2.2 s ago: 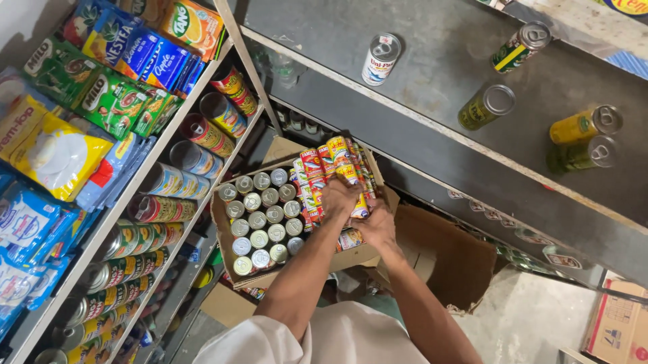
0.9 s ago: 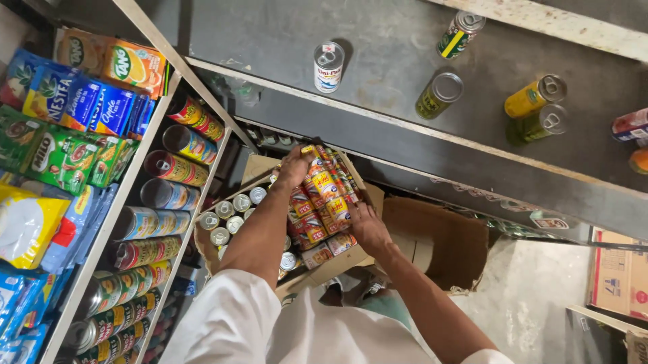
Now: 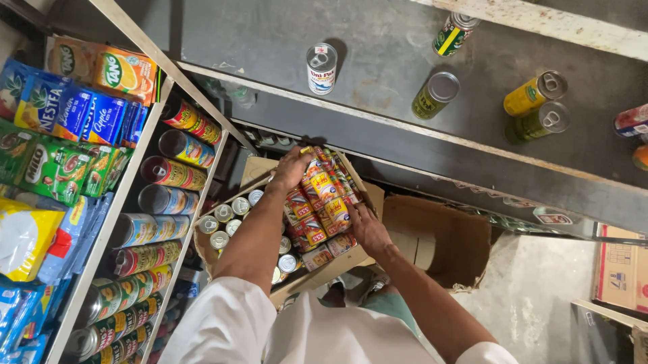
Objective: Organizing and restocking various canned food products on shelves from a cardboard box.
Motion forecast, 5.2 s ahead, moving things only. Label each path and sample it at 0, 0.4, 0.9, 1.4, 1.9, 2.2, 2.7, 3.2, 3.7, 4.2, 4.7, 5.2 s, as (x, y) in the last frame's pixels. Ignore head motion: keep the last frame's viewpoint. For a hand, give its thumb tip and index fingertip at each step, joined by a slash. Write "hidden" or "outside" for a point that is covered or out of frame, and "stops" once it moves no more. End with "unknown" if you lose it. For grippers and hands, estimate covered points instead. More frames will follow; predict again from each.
red and yellow 555 can: hidden hidden hidden outside outside outside outside outside outside outside (490, 247) (351, 245)
left hand: (312, 154)/(304, 153) (299, 150)/(287, 145) (294, 180)/(286, 175) (460, 232)/(454, 205) (558, 231)/(550, 205) (635, 246)/(630, 230) outside outside outside outside (484, 242)/(479, 215) (351, 261)/(341, 246)
right hand: (349, 228)/(349, 203) (350, 234)/(353, 203) (377, 230)/(365, 210) (443, 199)/(412, 207) (611, 217)/(541, 219) (624, 239)/(596, 235) outside outside outside outside (509, 276)/(493, 254) (364, 245)/(355, 234)

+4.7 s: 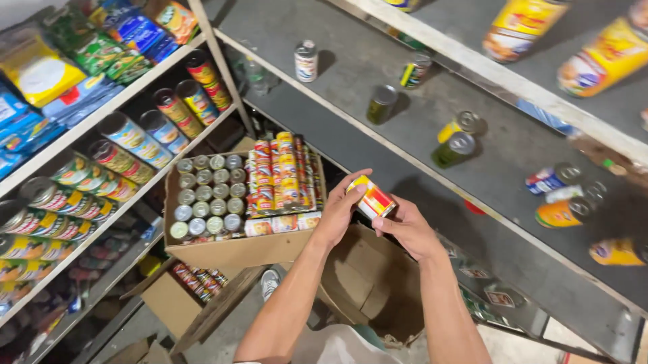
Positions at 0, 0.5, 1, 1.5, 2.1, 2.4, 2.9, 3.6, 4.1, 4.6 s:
red and yellow 555 can: (371, 198) (277, 184) (251, 178) (248, 164) (265, 140) (278, 141) (276, 140) (273, 139) (276, 140) (271, 136)
left hand: (363, 186)/(370, 172) (272, 196)/(271, 186) (250, 190)/(258, 169) (249, 163)/(241, 156) (270, 141)/(258, 129) (280, 139)/(271, 128) (279, 135)/(271, 131) (277, 142)/(273, 144) (282, 148)/(273, 149) (277, 145)/(267, 140)
right hand: (375, 221)/(372, 207) (284, 181)/(283, 175) (264, 176)/(268, 176) (259, 175)/(269, 164) (289, 158)/(293, 152) (282, 152)/(288, 136) (285, 153)/(290, 138) (287, 156)/(292, 142) (288, 155)/(293, 142) (275, 139)/(277, 130)

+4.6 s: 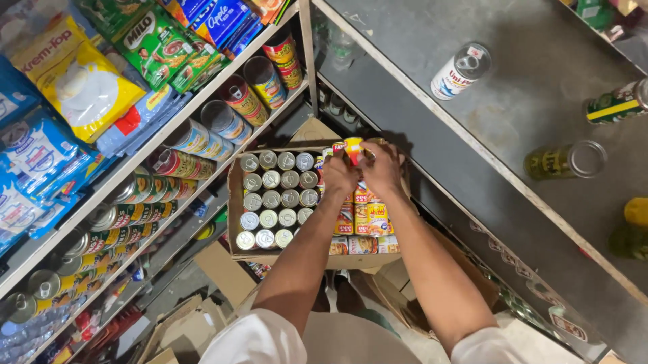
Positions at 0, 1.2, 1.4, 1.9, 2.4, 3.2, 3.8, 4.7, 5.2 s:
right hand: (361, 159)/(364, 146) (356, 157)/(360, 144) (357, 160)/(355, 149) (352, 157)/(357, 146) (354, 157)/(358, 147) (356, 157)/(360, 146) (352, 154)/(350, 156) (346, 157)/(346, 143) (357, 147)/(358, 147)

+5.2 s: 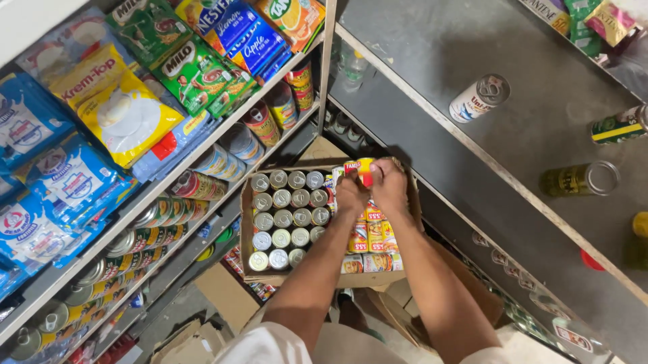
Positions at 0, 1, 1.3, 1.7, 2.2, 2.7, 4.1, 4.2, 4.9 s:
red and yellow 555 can: (366, 171) (368, 184) stops
left hand: (368, 187)/(359, 172) (311, 206)/(292, 180) (322, 208)/(306, 185) (334, 221)/(326, 204) outside/(606, 342) outside outside outside outside
right hand: (374, 166)/(374, 166) (338, 213)/(343, 214) (368, 207)/(374, 227) (394, 199)/(424, 174) (572, 304)/(506, 275) outside outside outside outside

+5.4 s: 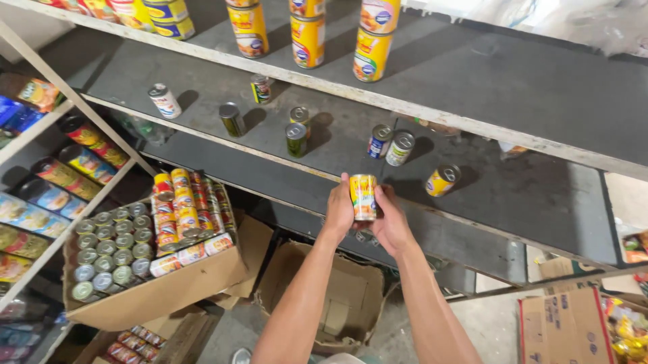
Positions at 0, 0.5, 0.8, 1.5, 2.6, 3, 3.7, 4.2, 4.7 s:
yellow Wow Ulam can: (363, 197) (245, 222) (155, 239) (148, 221) (167, 194) (170, 194) (171, 196) (166, 199) (170, 203)
left hand: (344, 176)/(363, 197) (212, 204)/(232, 224) (117, 224)/(143, 246) (127, 223)/(136, 219) (164, 188)/(154, 194) (165, 189)/(152, 194) (164, 188)/(150, 191) (161, 208)/(140, 188) (164, 211)/(145, 190)
right hand: (383, 189)/(372, 191) (263, 208)/(243, 210) (178, 219)/(152, 234) (156, 214)/(154, 221) (164, 178)/(169, 166) (166, 179)/(170, 167) (170, 170)/(173, 171) (169, 171)/(168, 162) (175, 181)/(171, 164)

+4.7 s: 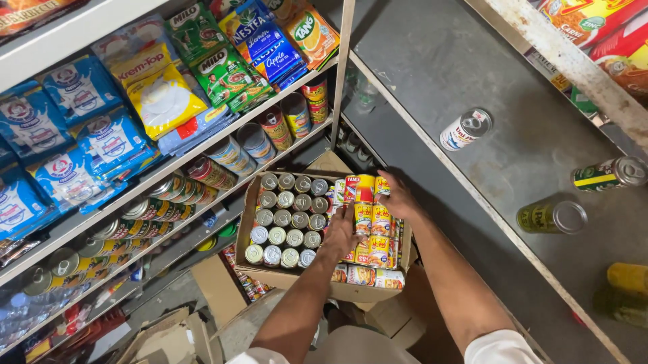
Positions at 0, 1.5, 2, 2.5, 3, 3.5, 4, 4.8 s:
left hand: (364, 240)/(350, 200) (389, 313)/(376, 320) outside outside outside outside outside outside
right hand: (377, 196)/(381, 171) (410, 283)/(399, 296) outside/(430, 348) outside outside outside outside outside

